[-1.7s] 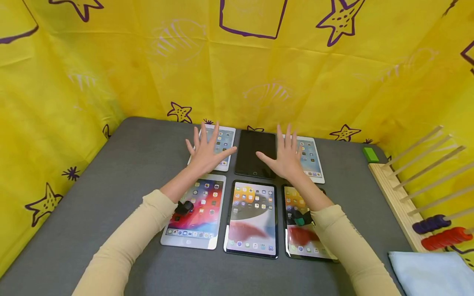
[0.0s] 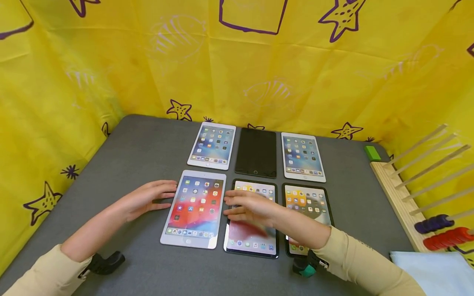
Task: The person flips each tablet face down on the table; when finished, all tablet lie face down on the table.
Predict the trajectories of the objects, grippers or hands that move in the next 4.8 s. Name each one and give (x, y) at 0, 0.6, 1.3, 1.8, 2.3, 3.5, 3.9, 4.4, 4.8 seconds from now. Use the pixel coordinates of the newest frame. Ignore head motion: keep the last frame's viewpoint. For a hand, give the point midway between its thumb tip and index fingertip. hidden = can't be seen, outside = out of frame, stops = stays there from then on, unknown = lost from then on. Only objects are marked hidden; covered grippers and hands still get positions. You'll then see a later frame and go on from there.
gold iPad with white bezel: (195, 207) (195, 207) (194, 205) (192, 202) (194, 200) (205, 199) (207, 199) (211, 198) (217, 198)
left hand: (171, 185) (173, 186) (173, 185) (174, 178) (178, 175) (203, 175) (205, 176) (206, 181) (206, 189)
right hand: (223, 199) (223, 201) (222, 201) (217, 201) (214, 201) (204, 183) (205, 183) (209, 184) (218, 188)

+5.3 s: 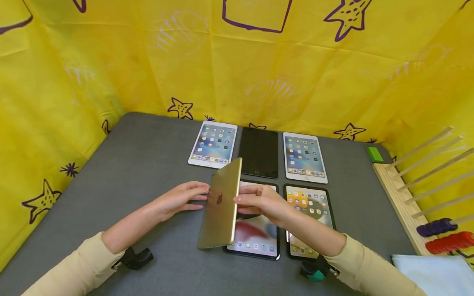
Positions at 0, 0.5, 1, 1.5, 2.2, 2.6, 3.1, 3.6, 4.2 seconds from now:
gold iPad with white bezel: (221, 201) (209, 204) (201, 202) (197, 201) (194, 206) stops
left hand: (204, 189) (193, 188) (184, 188) (182, 190) (179, 192) (179, 193) (193, 188) (219, 190) (227, 197)
right hand: (230, 198) (226, 204) (222, 197) (219, 200) (217, 209) (217, 212) (225, 203) (257, 188) (277, 197)

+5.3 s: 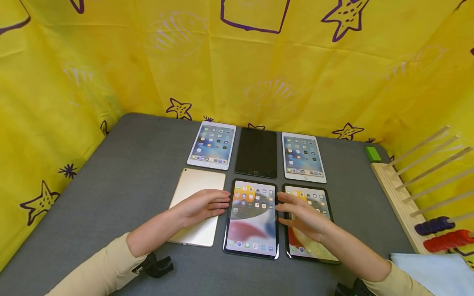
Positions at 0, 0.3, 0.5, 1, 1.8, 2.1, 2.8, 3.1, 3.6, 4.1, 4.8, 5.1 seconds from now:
silver iPad with black bezel: (252, 217) (252, 216) (250, 214) (246, 210) (244, 205) (242, 203) (245, 202) (248, 202) (250, 203) (255, 203) (257, 203) (259, 203)
left hand: (224, 197) (224, 196) (222, 195) (218, 193) (225, 183) (228, 182) (240, 179) (245, 179) (247, 181) (257, 213) (264, 234) (268, 235)
right hand: (275, 202) (274, 202) (271, 201) (258, 198) (252, 199) (250, 199) (248, 187) (248, 163) (246, 162) (250, 162) (258, 163) (262, 164)

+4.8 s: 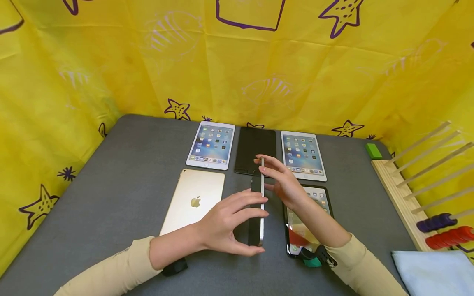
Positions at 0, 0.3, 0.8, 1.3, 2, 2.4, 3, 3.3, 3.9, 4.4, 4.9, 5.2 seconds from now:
silver iPad with black bezel: (256, 203) (258, 203) (257, 204) (258, 207) (254, 211) stops
left hand: (263, 235) (267, 236) (261, 223) (246, 230) (237, 230) (234, 231) (234, 232) (233, 233) (233, 233) (237, 231) (279, 213) (279, 205)
right hand: (256, 163) (260, 163) (263, 163) (268, 164) (271, 175) (270, 182) (268, 184) (268, 185) (268, 186) (279, 184) (319, 186) (331, 198)

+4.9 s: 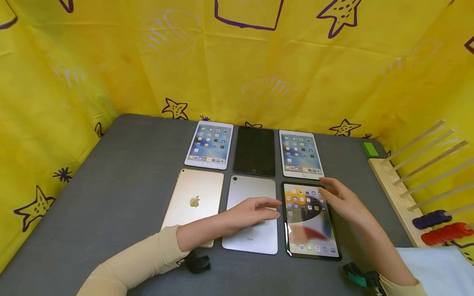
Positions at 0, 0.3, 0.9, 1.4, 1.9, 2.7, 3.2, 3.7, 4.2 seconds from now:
gray iPad with black bezel: (310, 220) (310, 220) (310, 219) (314, 219) (317, 214) (303, 206) (300, 204) (297, 204) (293, 203)
left hand: (278, 212) (279, 204) (276, 201) (278, 202) (281, 201) (282, 205) (296, 219) (305, 236) (298, 234)
right hand: (318, 184) (329, 197) (329, 197) (332, 194) (332, 177) (306, 166) (302, 166) (293, 166) (284, 164)

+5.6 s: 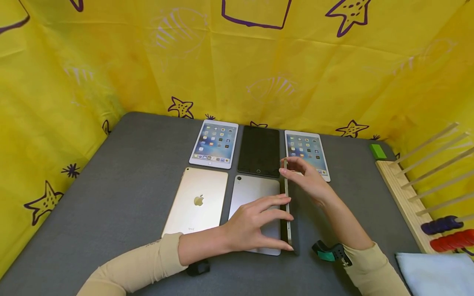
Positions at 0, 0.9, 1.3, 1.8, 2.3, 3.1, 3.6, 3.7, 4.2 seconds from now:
gray iPad with black bezel: (291, 206) (299, 210) (306, 214) (310, 217) (310, 219) stops
left hand: (289, 237) (291, 240) (294, 243) (294, 243) (292, 244) (294, 246) (293, 247) (293, 247) (277, 196)
right hand: (279, 167) (281, 171) (285, 175) (287, 179) (287, 185) (287, 186) (285, 184) (283, 181) (269, 156)

